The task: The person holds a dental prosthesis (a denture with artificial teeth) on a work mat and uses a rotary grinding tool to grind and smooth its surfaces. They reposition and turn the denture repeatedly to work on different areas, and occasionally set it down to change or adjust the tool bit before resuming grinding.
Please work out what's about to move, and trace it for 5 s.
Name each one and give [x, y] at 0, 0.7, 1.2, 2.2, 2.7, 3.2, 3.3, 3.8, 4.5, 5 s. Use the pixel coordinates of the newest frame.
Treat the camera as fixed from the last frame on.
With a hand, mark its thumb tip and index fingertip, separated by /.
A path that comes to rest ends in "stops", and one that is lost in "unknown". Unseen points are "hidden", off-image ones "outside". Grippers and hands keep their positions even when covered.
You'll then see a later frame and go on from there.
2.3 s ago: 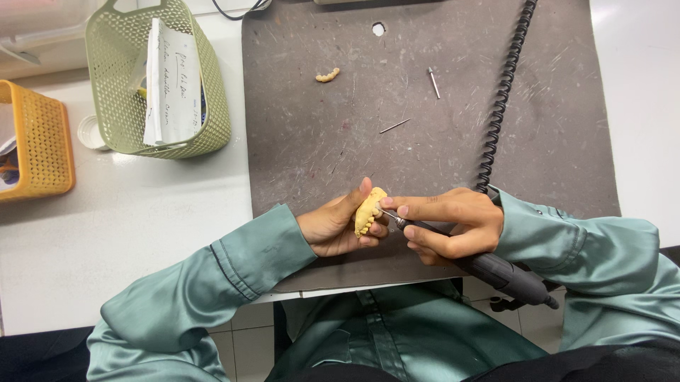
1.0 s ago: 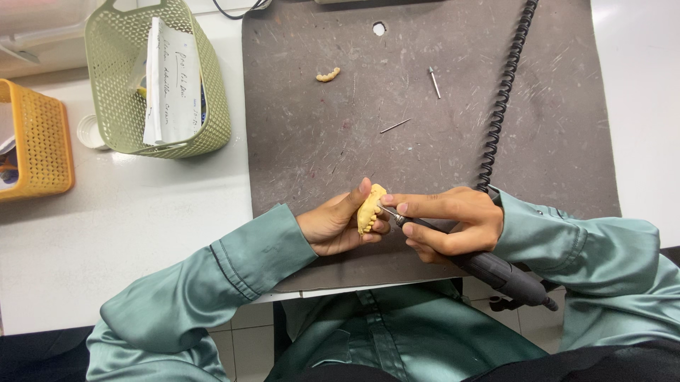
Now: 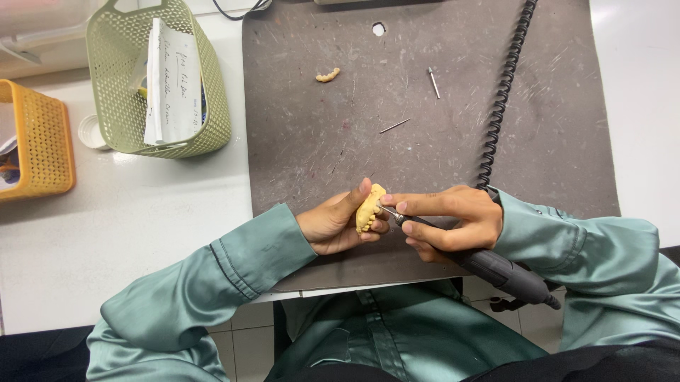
yellow dental model with teeth: [369, 208] [369, 207] [369, 207] [369, 208] [368, 209] [369, 208] [369, 208] [369, 208] [368, 208] [379, 198]
dark gray rotary grinding tool: [482, 262] [483, 262] [483, 261] [483, 261] [483, 262] [483, 262] [483, 262] [483, 262] [482, 262] [512, 235]
left hand: [361, 179]/[388, 206] [362, 179]/[389, 205] [363, 179]/[387, 205] [363, 177]/[387, 205] [362, 177]/[387, 207] [362, 177]/[387, 207] [362, 177]/[387, 207] [361, 176]/[387, 206] [361, 175]/[386, 206] [364, 200]/[389, 192]
right hand: [414, 235]/[412, 229] [416, 236]/[414, 227] [417, 236]/[414, 228] [417, 236]/[414, 230] [416, 237]/[415, 230] [415, 238]/[414, 230] [415, 237]/[414, 230] [415, 238]/[414, 231] [417, 236]/[415, 231] [447, 218]/[450, 195]

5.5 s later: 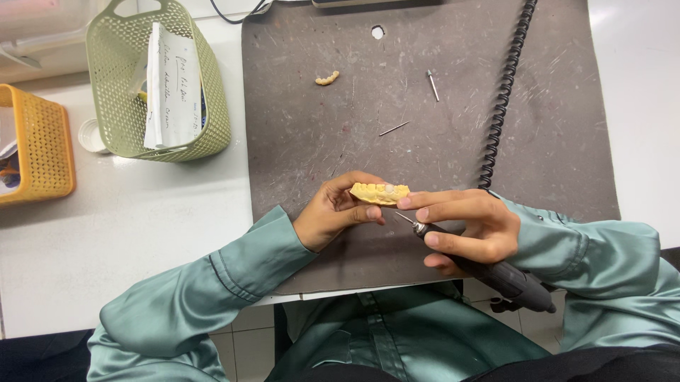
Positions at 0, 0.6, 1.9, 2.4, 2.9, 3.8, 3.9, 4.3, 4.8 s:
yellow dental model with teeth: [379, 193] [376, 203] [379, 183] [383, 191] [382, 185] [384, 192] [388, 202] [392, 215] [390, 214]
dark gray rotary grinding tool: [484, 266] [480, 272] [486, 248] [489, 250] [484, 258] [490, 267] [493, 276] [491, 292] [487, 295]
left hand: [374, 212]/[385, 188] [378, 226]/[381, 204] [367, 190]/[386, 192] [375, 197]/[395, 201] [373, 193]/[394, 197] [374, 200]/[392, 208] [376, 208]/[393, 219] [381, 221]/[395, 231] [381, 223]/[395, 229]
right hand: [427, 253]/[433, 236] [419, 257]/[430, 243] [422, 227]/[414, 217] [423, 231]/[418, 218] [423, 231]/[419, 225] [427, 239]/[427, 234] [428, 248]/[429, 243] [429, 264]/[439, 256] [422, 259]/[438, 258]

